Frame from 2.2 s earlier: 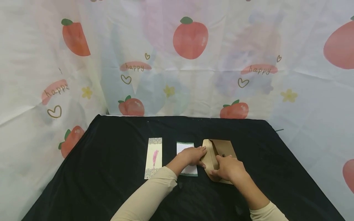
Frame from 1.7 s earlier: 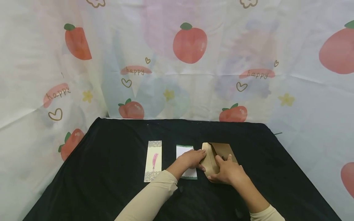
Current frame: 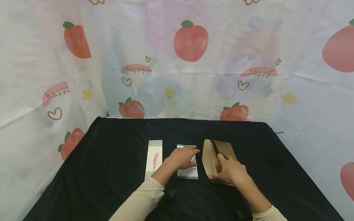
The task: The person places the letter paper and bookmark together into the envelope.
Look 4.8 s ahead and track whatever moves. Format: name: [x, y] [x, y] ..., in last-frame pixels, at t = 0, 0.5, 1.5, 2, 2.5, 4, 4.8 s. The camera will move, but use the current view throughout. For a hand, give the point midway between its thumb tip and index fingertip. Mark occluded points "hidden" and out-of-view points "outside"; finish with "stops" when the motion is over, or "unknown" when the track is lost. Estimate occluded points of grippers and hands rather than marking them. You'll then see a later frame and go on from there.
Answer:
white folded letter paper with green edges: [188, 163] [188, 163] [188, 162] [188, 161] [189, 160] [191, 154] [199, 154]
left hand: [204, 158] [191, 154] [191, 157] [193, 159] [194, 158] [195, 151] [202, 149]

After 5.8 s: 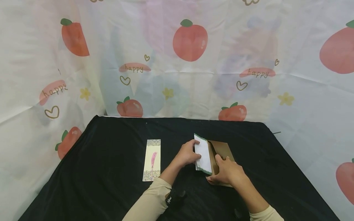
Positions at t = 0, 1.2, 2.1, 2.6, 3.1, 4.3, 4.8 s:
white folded letter paper with green edges: [203, 154] [208, 156] [209, 158] [210, 158] [211, 159] stops
left hand: [206, 150] [208, 151] [210, 151] stops

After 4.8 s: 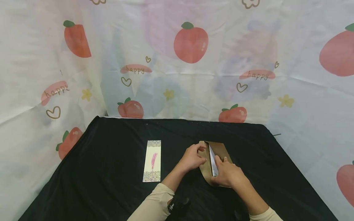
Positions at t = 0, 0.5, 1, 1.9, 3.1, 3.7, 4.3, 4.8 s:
left hand: [212, 153] [204, 151] [193, 150] [167, 141] [154, 147] [159, 151] [160, 150] [162, 153]

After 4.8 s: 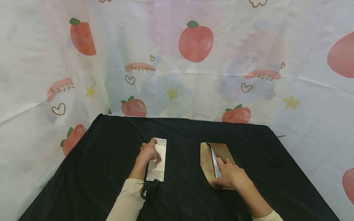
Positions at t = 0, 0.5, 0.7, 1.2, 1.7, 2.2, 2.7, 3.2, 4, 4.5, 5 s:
cream bookmark with pink feather design: [157, 160] [158, 159] [157, 159] [157, 158] [157, 157] [160, 156] [164, 155] [170, 155] [182, 159] [193, 163] [198, 163]
left hand: [165, 152] [167, 151] [166, 151] [166, 151] [166, 149] [169, 146] [173, 145] [179, 146] [189, 149] [198, 153] [203, 153]

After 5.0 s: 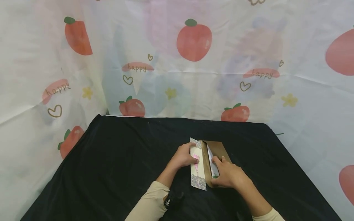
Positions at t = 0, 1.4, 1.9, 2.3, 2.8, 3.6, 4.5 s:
cream bookmark with pink feather design: [197, 163] [203, 163] [206, 161] [207, 162] [207, 162] [206, 161] [209, 159]
left hand: [203, 153] [207, 151] [209, 151] [208, 153] [209, 153] [210, 153] [213, 153]
right hand: [218, 171] [216, 172] [214, 169] [214, 169] [213, 169] [212, 167] [212, 166]

